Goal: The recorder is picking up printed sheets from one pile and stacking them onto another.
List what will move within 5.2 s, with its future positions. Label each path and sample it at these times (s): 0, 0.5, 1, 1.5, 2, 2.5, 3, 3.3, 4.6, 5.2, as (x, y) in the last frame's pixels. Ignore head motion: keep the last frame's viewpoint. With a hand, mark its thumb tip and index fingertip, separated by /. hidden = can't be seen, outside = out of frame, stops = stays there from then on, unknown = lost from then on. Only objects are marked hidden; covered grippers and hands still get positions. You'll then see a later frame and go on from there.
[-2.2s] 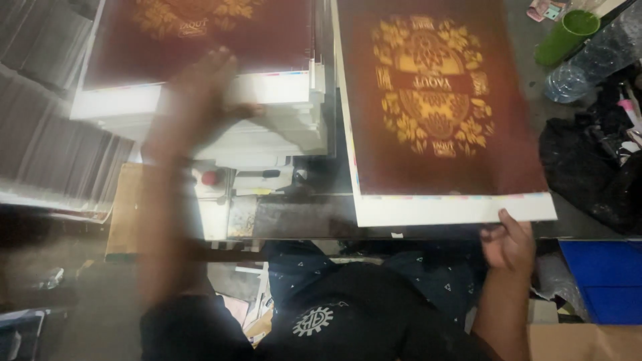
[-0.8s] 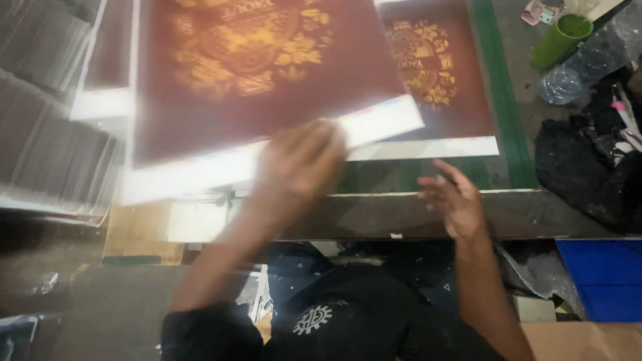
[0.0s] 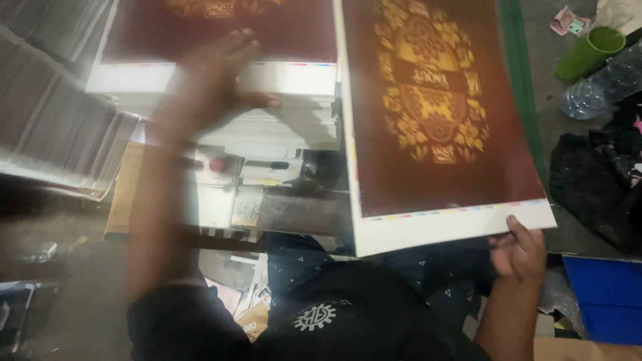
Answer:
maroon and gold printed sheet: (434, 80) (446, 125) (431, 117) (437, 67) (437, 67) (437, 67) (437, 67) hidden hidden hidden
maroon and gold printed sheet: (221, 12) (205, 20) (235, 33) (239, 8) (358, 14) (447, 88) (442, 137) (431, 120) hidden (443, 19)
maroon and gold printed sheet: hidden hidden hidden hidden (183, 5) (183, 5) (227, 17) (256, 20) (402, 48) (454, 130)
maroon and gold printed sheet: hidden hidden hidden hidden hidden hidden hidden hidden (211, 2) (225, 8)
left hand: (273, 99)/(258, 50) (195, 33)/(215, 35) (282, 113)/(276, 109) (295, 132)/(292, 120) (405, 237)/(407, 187) (275, 117)/(256, 84) (222, 53)/(229, 53) (272, 89)/(271, 94) (284, 102)/(280, 85) (252, 72)/(245, 74)
right hand: (512, 218)/(514, 205) (519, 245)/(524, 232) (499, 214)/(502, 203) (469, 200)/(477, 180) (450, 165)/(437, 150) (509, 226)/(512, 212) (508, 245)/(511, 232) (488, 217)/(490, 208) (487, 191)/(490, 173) (520, 245)/(526, 238)

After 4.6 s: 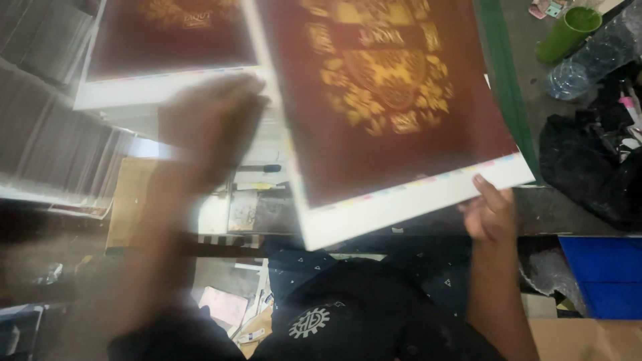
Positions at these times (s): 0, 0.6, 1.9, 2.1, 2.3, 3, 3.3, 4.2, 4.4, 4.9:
maroon and gold printed sheet: (379, 45) (441, 121) (473, 63) (473, 63) (473, 63) (473, 63) hidden hidden hidden hidden
maroon and gold printed sheet: (186, 15) (202, 19) (309, 26) (333, 23) (379, 36) (433, 122) (419, 116) (455, 45) stops
maroon and gold printed sheet: hidden hidden (149, 25) (149, 25) (149, 25) (198, 23) (204, 30) (295, 28) (323, 22) (430, 80)
left hand: (266, 106)/(261, 90) (234, 80)/(228, 82) (389, 198)/(394, 162) (363, 199)/(363, 163) (266, 104)/(261, 92) (225, 54)/(223, 58) (237, 87)/(226, 93) (386, 176)/(393, 145) (374, 203)/(378, 168) (263, 115)/(245, 63)
right hand: (477, 179)/(479, 161) (517, 231)/(522, 223) (420, 173)/(416, 150) (441, 157)/(435, 139) (480, 175)/(481, 160) (507, 229)/(509, 217) (485, 212)/(484, 204) (416, 183)/(407, 150) (432, 158)/(424, 135) (508, 213)/(512, 206)

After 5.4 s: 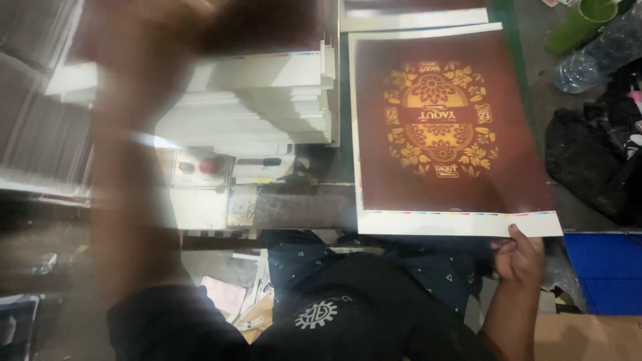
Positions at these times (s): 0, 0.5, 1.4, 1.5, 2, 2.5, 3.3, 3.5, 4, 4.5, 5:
maroon and gold printed sheet: (438, 117) (421, 78) hidden hidden hidden hidden hidden hidden hidden hidden hidden
maroon and gold printed sheet: (191, 12) (211, 19) outside (372, 2) (450, 102) (425, 110) (455, 36) (455, 36) (455, 36) (455, 36) hidden
maroon and gold printed sheet: hidden hidden outside outside outside (184, 9) (275, 2) (322, 6) (415, 41) (442, 107) (423, 93)
maroon and gold printed sheet: hidden hidden hidden hidden hidden hidden (119, 8) (119, 8) (119, 8) outside outside
left hand: (196, 49)/(207, 47) (266, 110)/(260, 109) (384, 214)/(375, 177) (314, 177)/(306, 143) (239, 109)/(225, 59) (182, 43)/(194, 58) (356, 153)/(355, 140) (403, 181)/(410, 155) (238, 96)/(214, 71) (264, 105)/(234, 55) (237, 85)/(236, 78)
right hand: (512, 226)/(517, 217) (486, 163)/(487, 157) (454, 152)/(449, 143) (471, 160)/(475, 140) (517, 226)/(525, 211) (492, 209)/(494, 199) (444, 164)/(444, 146) (429, 156)/(424, 144) (493, 183)/(493, 176) (506, 218)/(516, 204) (477, 181)/(479, 174)

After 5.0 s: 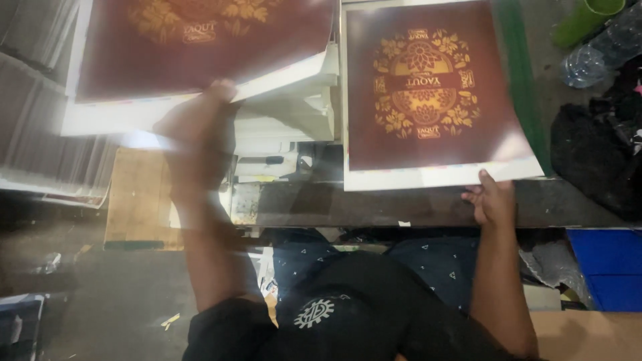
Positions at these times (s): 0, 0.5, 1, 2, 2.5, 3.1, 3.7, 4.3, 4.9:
maroon and gold printed sheet: (423, 82) (406, 23) (406, 23) (406, 23) hidden hidden hidden hidden hidden
maroon and gold printed sheet: (206, 15) outside hidden (443, 92) (431, 62) outside outside outside hidden
maroon and gold printed sheet: hidden hidden outside outside outside outside outside (448, 106) (429, 52)
maroon and gold printed sheet: hidden hidden hidden hidden hidden (83, 24) (83, 24) outside outside
left hand: (229, 99)/(228, 91) (152, 86)/(167, 87) (328, 139)/(332, 118) (216, 123)/(229, 99) (244, 157)/(240, 124) (327, 129)/(326, 113) (291, 178)/(270, 145) (213, 133)/(227, 108) (224, 145)/(226, 117)
right hand: (481, 171)/(483, 163) (440, 160)/(433, 147) (372, 162)/(352, 149) (500, 205)/(500, 196) (493, 152)/(490, 144) (465, 139)/(462, 119) (518, 168)/(523, 148) (515, 218)/(521, 207) (488, 145)/(496, 131)

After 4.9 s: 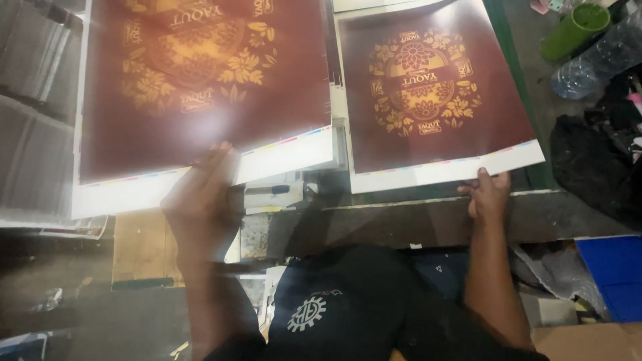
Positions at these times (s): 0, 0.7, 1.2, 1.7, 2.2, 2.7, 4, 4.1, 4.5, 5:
maroon and gold printed sheet: (419, 82) (408, 28) (408, 28) hidden hidden hidden hidden hidden hidden hidden
maroon and gold printed sheet: (199, 28) (184, 14) outside (433, 59) (420, 101) (412, 52) hidden hidden hidden hidden
maroon and gold printed sheet: hidden hidden (131, 4) (131, 4) (199, 17) (186, 1) (428, 94) (433, 108) (423, 104) (413, 54)
maroon and gold printed sheet: hidden hidden hidden hidden hidden hidden (202, 18) (202, 18) (198, 33) (195, 16)
left hand: (230, 176)/(233, 151) (185, 174)/(195, 144) (363, 178)/(377, 140) (277, 149)/(253, 120) (241, 135)/(222, 106) (191, 93)/(196, 89) (247, 143)/(226, 117) (237, 134)/(217, 108) (221, 116)/(216, 110) (202, 108)/(200, 117)
right hand: (481, 166)/(488, 153) (463, 119)/(460, 116) (403, 158)/(397, 132) (508, 194)/(513, 179) (488, 191)/(494, 180) (474, 149)/(472, 145) (503, 218)/(509, 206) (505, 221)/(514, 209) (486, 198)/(497, 186) (472, 150)/(476, 145)

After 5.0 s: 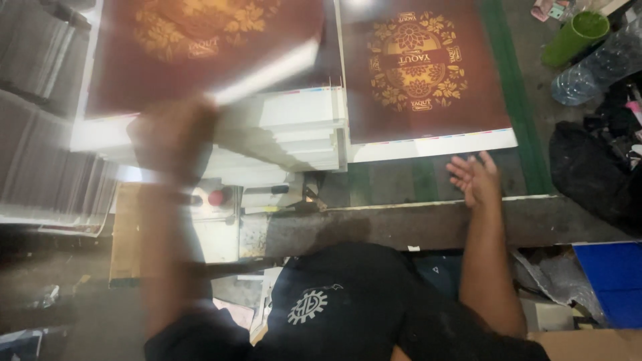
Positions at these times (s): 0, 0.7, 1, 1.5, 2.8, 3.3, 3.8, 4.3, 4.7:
maroon and gold printed sheet: (206, 18) (308, 17) (354, 28) (436, 116) (477, 36) hidden hidden hidden hidden
maroon and gold printed sheet: hidden (143, 23) (143, 23) (143, 23) (319, 22) (407, 71) (429, 123) (422, 85) (442, 51)
maroon and gold printed sheet: hidden hidden hidden hidden (206, 36) (206, 36) (206, 36) (198, 22) (266, 16)
left hand: (209, 107)/(207, 116) (373, 184)/(382, 155) (350, 239)/(337, 202) (252, 141)/(220, 107) (399, 198)/(404, 171) (270, 139)/(253, 115) (238, 124)/(216, 116) (194, 86)/(199, 95) (326, 150)/(322, 139)
right hand: (472, 156)/(476, 151) (424, 169)/(419, 141) (476, 167)/(475, 151) (507, 224)/(519, 208) (439, 164)/(432, 142) (500, 199)/(504, 184) (507, 222)/(515, 210) (489, 178)/(490, 172) (444, 173)/(444, 160)

